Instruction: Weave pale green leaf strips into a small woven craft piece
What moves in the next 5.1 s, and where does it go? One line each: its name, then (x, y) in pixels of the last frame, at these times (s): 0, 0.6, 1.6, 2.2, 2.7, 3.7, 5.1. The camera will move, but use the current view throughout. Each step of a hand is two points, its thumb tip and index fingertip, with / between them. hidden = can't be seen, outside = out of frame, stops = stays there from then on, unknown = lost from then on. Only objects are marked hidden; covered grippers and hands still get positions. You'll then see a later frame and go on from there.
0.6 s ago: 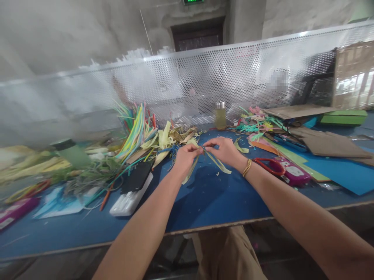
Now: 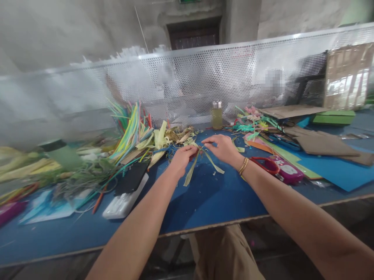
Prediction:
pale green leaf strip weave: (199, 149) (200, 149) (207, 156) (205, 155) (200, 151) (200, 149) (196, 151)
left hand: (200, 149)/(199, 152) (201, 152)/(199, 150) (211, 156)/(208, 159) (209, 157)/(207, 157) (203, 150)/(201, 149) (200, 148)/(199, 147) (198, 146)/(194, 147)
right hand: (206, 145)/(202, 144) (206, 145)/(202, 144) (207, 137)/(209, 144) (201, 148)/(202, 151) (203, 152)/(206, 154) (204, 143)/(204, 141) (196, 155)/(198, 159)

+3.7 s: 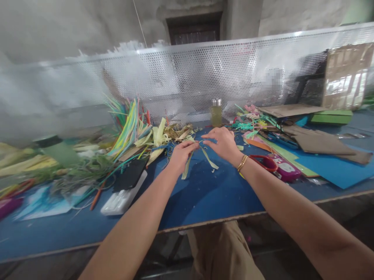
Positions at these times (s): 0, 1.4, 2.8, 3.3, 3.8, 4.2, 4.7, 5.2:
left hand: (199, 145)/(198, 144) (197, 143)/(193, 144) (193, 144)/(190, 142) (193, 142)/(191, 140) (197, 143)/(194, 144) (199, 144)/(199, 143) stops
right hand: (204, 141)/(203, 139) (195, 153)/(197, 157) (198, 153)/(198, 151) (200, 147)/(198, 147) (200, 142)/(198, 145) (201, 143)/(197, 145) (202, 145)/(201, 143) (203, 145)/(202, 144)

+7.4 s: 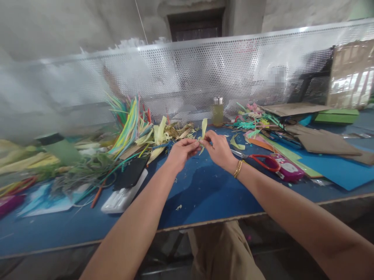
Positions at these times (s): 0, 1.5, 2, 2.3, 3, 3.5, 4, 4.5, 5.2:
pale green leaf strip weave: (201, 141) (197, 143) (198, 142) (199, 141) (199, 141) (199, 141) (198, 144) stops
left hand: (201, 144)/(197, 144) (201, 146)/(199, 141) (203, 147)/(197, 134) (202, 145)/(189, 126) (203, 145)/(201, 139) (201, 143)/(200, 137) (199, 147)/(199, 142) (197, 148)/(197, 148) (202, 149)/(195, 146)
right hand: (201, 141)/(205, 144) (203, 142)/(202, 145) (202, 142)/(205, 145) (203, 142)/(205, 145) (203, 139)/(204, 143) (201, 141)/(203, 145) (201, 147)/(203, 144) (202, 150)/(197, 149) (205, 135)/(203, 135)

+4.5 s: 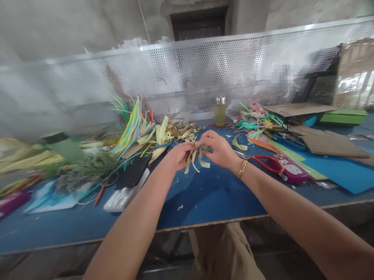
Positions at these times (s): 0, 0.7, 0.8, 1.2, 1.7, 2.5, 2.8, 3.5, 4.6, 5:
right hand: (204, 150)/(198, 150) (207, 135)/(205, 135) (202, 145)/(202, 144) (204, 144)/(205, 147) (204, 140)/(208, 136) (202, 146)/(206, 151) (203, 147)/(206, 151) (202, 146)/(207, 148) (200, 147)/(204, 150) (203, 148)/(208, 150)

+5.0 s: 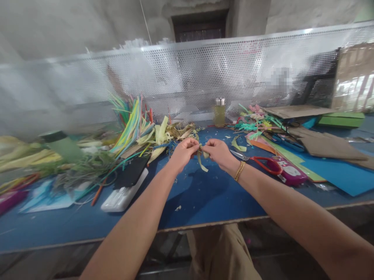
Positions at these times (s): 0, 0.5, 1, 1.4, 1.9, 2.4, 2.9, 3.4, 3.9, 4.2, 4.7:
left hand: (201, 147)/(198, 147) (200, 145)/(199, 144) (201, 148)/(197, 147) (195, 145)/(190, 144) (182, 134)/(180, 138) (203, 148)/(201, 143) (202, 147)/(199, 146) (204, 156)/(202, 143) (203, 153)/(199, 147) (203, 154)/(199, 148) (199, 153)/(194, 150)
right hand: (202, 149)/(207, 150) (201, 147)/(204, 149) (200, 146)/(203, 148) (202, 145)/(206, 150) (201, 146)/(206, 151) (202, 148)/(201, 146) (206, 146)/(206, 148) (203, 150)/(199, 144) (200, 150)/(204, 150) (201, 151)/(203, 152) (203, 149)/(207, 151)

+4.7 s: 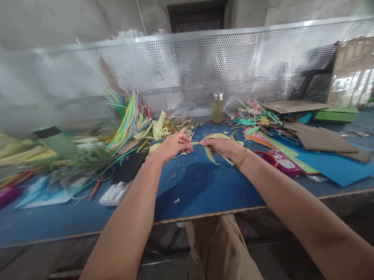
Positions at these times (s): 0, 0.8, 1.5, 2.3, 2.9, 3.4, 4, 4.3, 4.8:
left hand: (196, 147)/(191, 145) (201, 140)/(203, 140) (202, 142)/(198, 147) (201, 139)/(204, 146) (202, 144)/(202, 150) (206, 143)/(204, 145) (209, 148)/(205, 150) (204, 147)/(203, 142) (201, 141)/(197, 145)
right hand: (200, 144)/(204, 146) (204, 132)/(203, 136) (200, 137)/(203, 140) unknown

